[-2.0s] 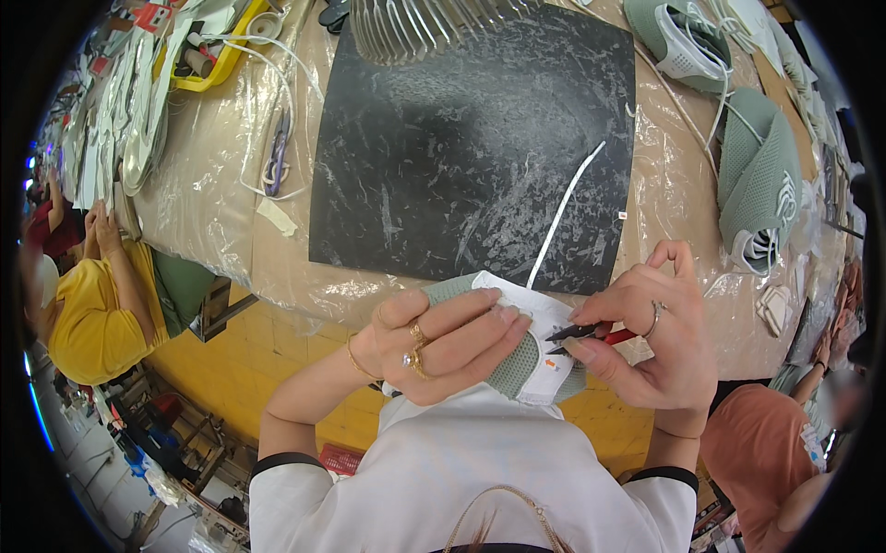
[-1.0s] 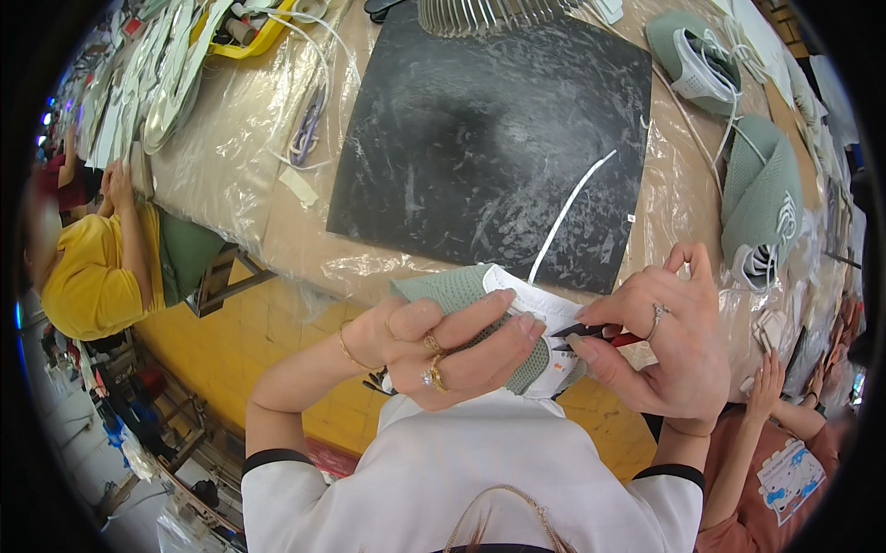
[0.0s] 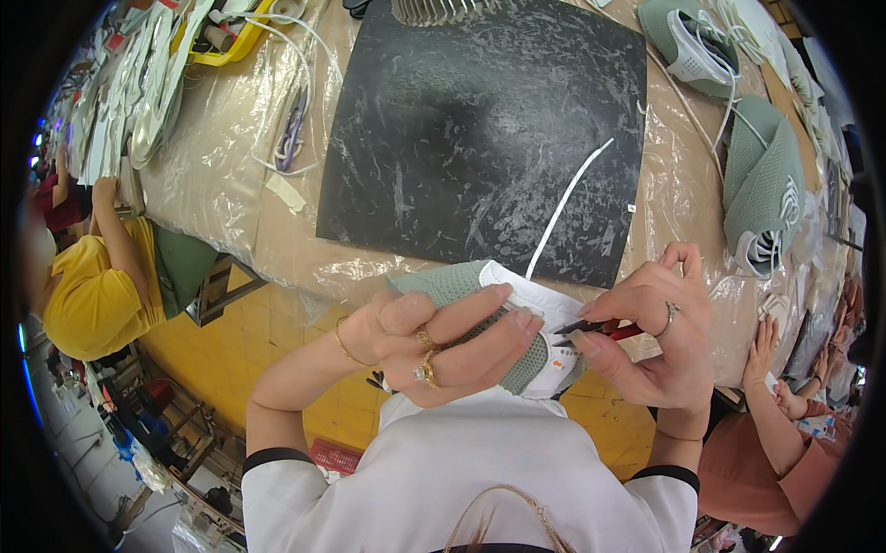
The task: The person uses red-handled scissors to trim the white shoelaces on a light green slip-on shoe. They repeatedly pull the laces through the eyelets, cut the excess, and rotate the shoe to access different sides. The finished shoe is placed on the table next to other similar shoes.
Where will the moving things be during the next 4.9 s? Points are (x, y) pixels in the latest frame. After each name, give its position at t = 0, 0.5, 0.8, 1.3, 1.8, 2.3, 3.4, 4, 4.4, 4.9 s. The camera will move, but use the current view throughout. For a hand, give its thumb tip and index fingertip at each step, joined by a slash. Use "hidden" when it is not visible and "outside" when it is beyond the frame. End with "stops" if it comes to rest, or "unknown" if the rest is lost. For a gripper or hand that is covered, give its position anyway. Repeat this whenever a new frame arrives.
light green knit shoe upper with white lace: (526, 354) (529, 353) (528, 352) (521, 357) (507, 292) (529, 322) (505, 307) stops
red-handled thread snips: (604, 329) (601, 333) (597, 328) (577, 327) (642, 294) (606, 251) (600, 290) (605, 290) (606, 291) (615, 297)
left hand: (494, 320)/(522, 334) (501, 318)/(522, 333) (495, 323)/(520, 333) (492, 328)/(512, 341) (480, 269)/(498, 249) (513, 360)/(524, 330) (505, 266)/(521, 278) (511, 264)/(523, 276) (514, 264)/(525, 276) (513, 268)/(521, 282)
right hand: (578, 339)/(598, 323) (580, 338)/(600, 332) (566, 344)/(583, 324) (553, 346)/(566, 316) (577, 336)/(620, 256) (574, 270)/(564, 273) (548, 320)/(552, 259) (556, 319)/(560, 262) (558, 318)/(563, 261) (561, 321)/(567, 263)

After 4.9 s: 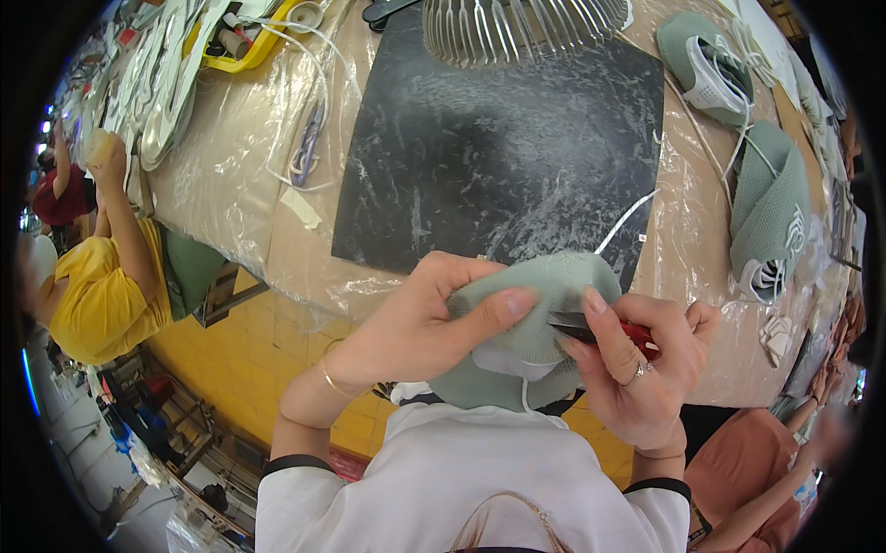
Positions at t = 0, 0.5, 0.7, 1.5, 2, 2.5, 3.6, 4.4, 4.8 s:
light green knit shoe upper with white lace: (521, 337) (531, 345) (532, 345) (530, 343) (530, 343) (524, 343) (523, 343) (528, 352) (551, 388)
red-handled thread snips: (623, 330) (626, 332) (626, 333) (623, 335) (622, 337) (613, 332) (613, 332) (615, 346) (643, 374)
left hand: (529, 301)/(535, 312) (542, 320)/(543, 317) (542, 320)/(544, 318) (542, 317)/(541, 316) (542, 319)/(541, 317) (532, 319)/(538, 314) (531, 320)/(536, 316) (543, 323)/(543, 325) (563, 362)/(566, 345)
right hand: (571, 350)/(581, 298) (572, 354)/(584, 300) (571, 355)/(586, 301) (574, 354)/(584, 300) (573, 353)/(583, 302) (563, 352)/(568, 310) (561, 358)/(568, 307) (580, 360)/(566, 327) (592, 381)/(596, 365)

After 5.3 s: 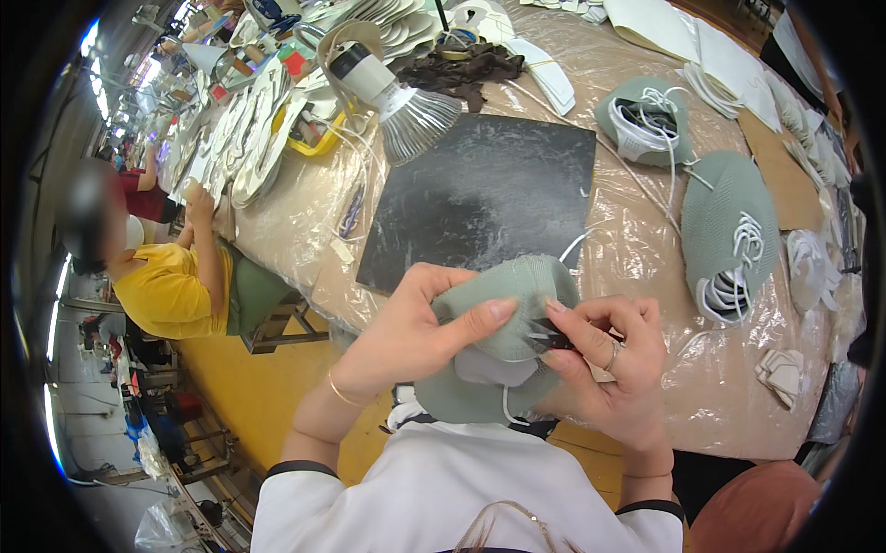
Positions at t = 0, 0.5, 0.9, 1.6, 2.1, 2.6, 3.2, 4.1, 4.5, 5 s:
light green knit shoe upper with white lace: (498, 339) (456, 307) (429, 263) (448, 253) (449, 259) (443, 262) (447, 278) (452, 284) (444, 264) (439, 261)
red-handled thread snips: (559, 339) (511, 295) (475, 253) (488, 241) (510, 245) (486, 250) (502, 234) (533, 271) (495, 256) (509, 264)
left hand: (513, 307)/(513, 304) (466, 267)/(484, 278) (437, 226)/(457, 246) (457, 217)/(466, 240) (460, 225)/(473, 245) (455, 227)/(472, 247) (464, 247)/(478, 264) (465, 255)/(475, 265) (448, 237)/(464, 253) (444, 231)/(464, 247)
right hand: (546, 357)/(550, 309) (500, 316)/(501, 271) (472, 277)/(467, 234) (486, 262)/(484, 221) (481, 272)/(476, 228) (482, 255)/(492, 253) (499, 237)/(506, 229) (497, 273)/(499, 262) (457, 288)/(491, 232) (476, 287)/(475, 240)

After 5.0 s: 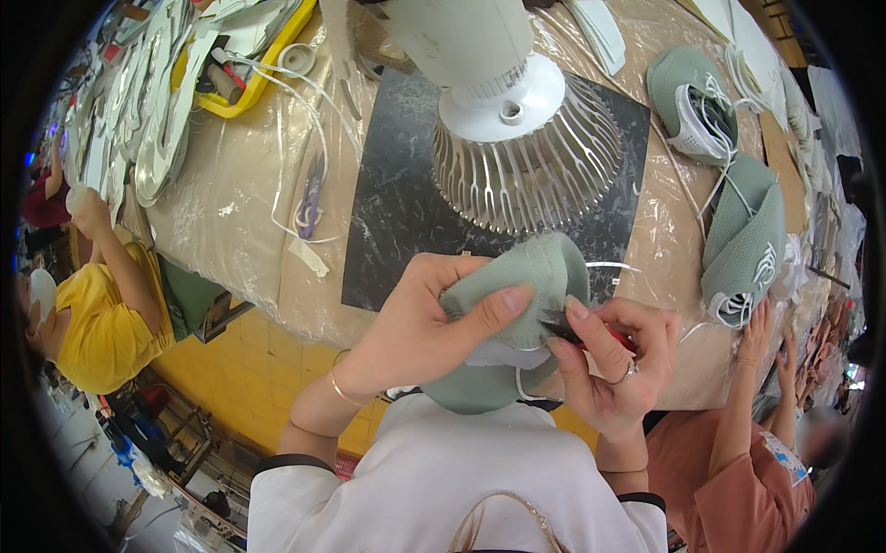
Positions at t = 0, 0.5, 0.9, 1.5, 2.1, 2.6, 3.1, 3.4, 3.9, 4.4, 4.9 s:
light green knit shoe upper with white lace: (512, 330) (512, 332) (513, 330) (512, 330) (511, 340) (511, 337) (509, 345) (502, 341) (494, 359) (501, 371) (502, 368)
red-handled thread snips: (604, 336) (606, 338) (600, 336) (575, 331) (601, 356) (640, 349) (580, 367) (614, 358) (590, 319) (589, 334) (590, 337)
left hand: (526, 298)/(532, 296) (530, 299)/(534, 300) (530, 299)/(532, 298) (525, 295)/(530, 296) (531, 303)/(532, 304) (526, 308)/(525, 307) (524, 312)/(524, 310) (516, 314)/(519, 310) (492, 331)/(501, 333) (502, 351)/(500, 351) (503, 344)/(508, 341)
right hand: (546, 345)/(564, 305) (553, 345)/(565, 312) (556, 344)/(562, 309) (538, 344)/(554, 303) (534, 339)/(562, 316) (579, 318)/(607, 312) (532, 342)/(548, 332) (534, 369)/(578, 313) (548, 351)/(557, 307) (552, 364)/(547, 314) (555, 362)/(552, 322)

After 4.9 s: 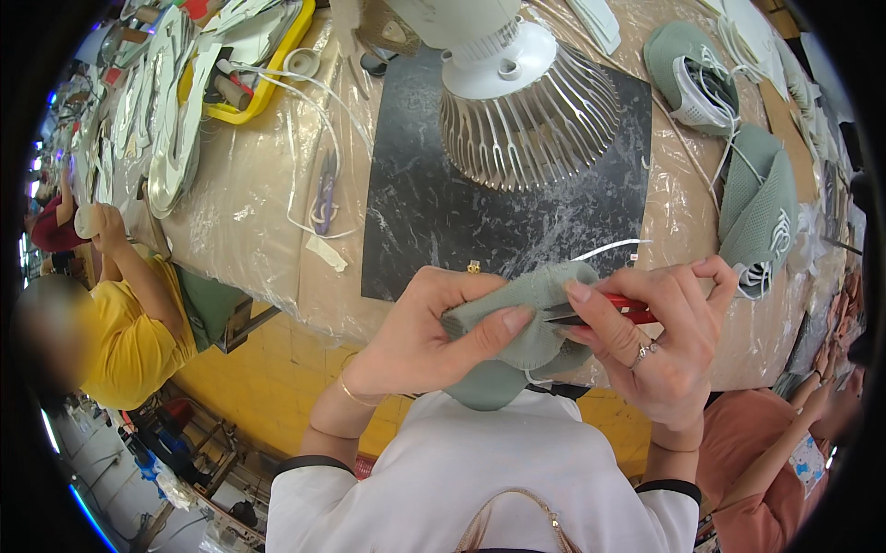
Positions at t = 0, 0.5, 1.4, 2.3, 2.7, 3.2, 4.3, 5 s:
light green knit shoe upper with white lace: (525, 344) (523, 345) (519, 348) (513, 330) (515, 330) stops
red-handled thread snips: (612, 307) (612, 309) (596, 303) (613, 299) (611, 303) (611, 307) (621, 336) (637, 325)
left hand: (524, 318)/(529, 318) (524, 317)/(531, 313) (524, 321)/(525, 326) (522, 292)/(528, 304) (524, 292)/(534, 304) (527, 293)/(536, 301) (536, 296)/(541, 296) (525, 294)/(530, 297)
right hand: (579, 337)/(572, 292) (576, 334)/(567, 290) (561, 344)/(558, 292) (567, 331)/(575, 281) (567, 328)/(570, 285) (572, 328)/(573, 288) (548, 324)/(572, 290) (569, 304)/(596, 277)

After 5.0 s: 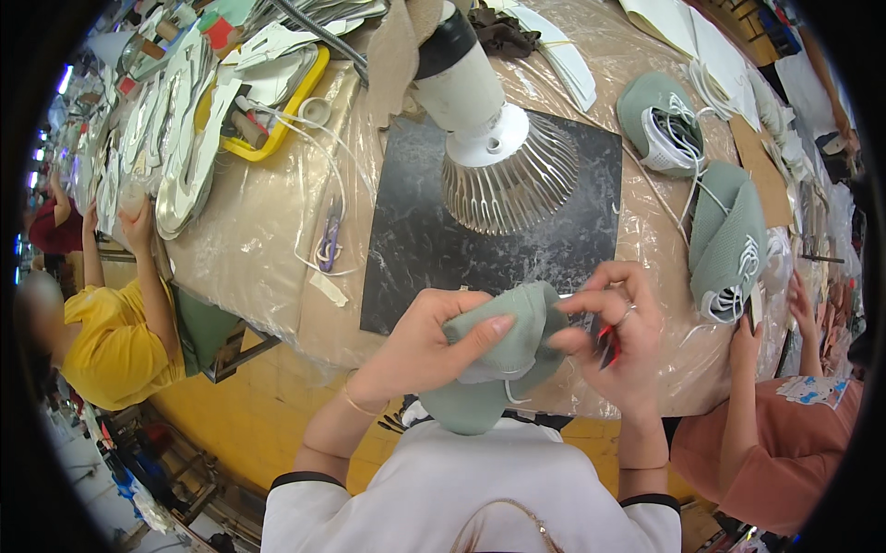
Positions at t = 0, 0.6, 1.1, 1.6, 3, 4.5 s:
light green knit shoe upper with white lace: (504, 353) (506, 364) (500, 350) (501, 354) (502, 355) (527, 382)
red-handled thread snips: (606, 344) (567, 361) (556, 339) (584, 333) (570, 374) (606, 336)
left hand: (507, 322)/(512, 327) (515, 337)/(518, 339) (498, 313)/(513, 317) (505, 317)/(519, 323) (514, 321)/(520, 328) (528, 367)/(525, 364)
right hand: (546, 330)/(568, 306) (542, 348)/(551, 333) (533, 359)/(547, 301) (544, 350)/(549, 298) (530, 359)/(544, 350) (566, 376)/(562, 317)

